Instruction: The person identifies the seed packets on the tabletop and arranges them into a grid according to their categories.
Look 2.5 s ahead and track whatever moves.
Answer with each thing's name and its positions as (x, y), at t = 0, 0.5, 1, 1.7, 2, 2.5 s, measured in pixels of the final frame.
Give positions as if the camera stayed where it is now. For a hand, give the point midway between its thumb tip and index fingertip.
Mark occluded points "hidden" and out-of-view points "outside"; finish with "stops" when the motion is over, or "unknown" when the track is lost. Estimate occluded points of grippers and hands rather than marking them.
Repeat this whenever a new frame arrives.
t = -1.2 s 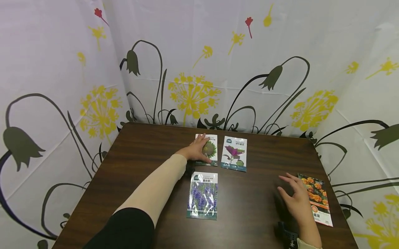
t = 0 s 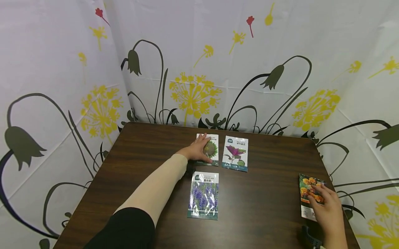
orange marigold seed packet: (315, 199) (315, 199) (315, 199) (309, 197) (301, 195) (290, 195)
right hand: (301, 190) (301, 193) (301, 195) (299, 195) (290, 192) (279, 192)

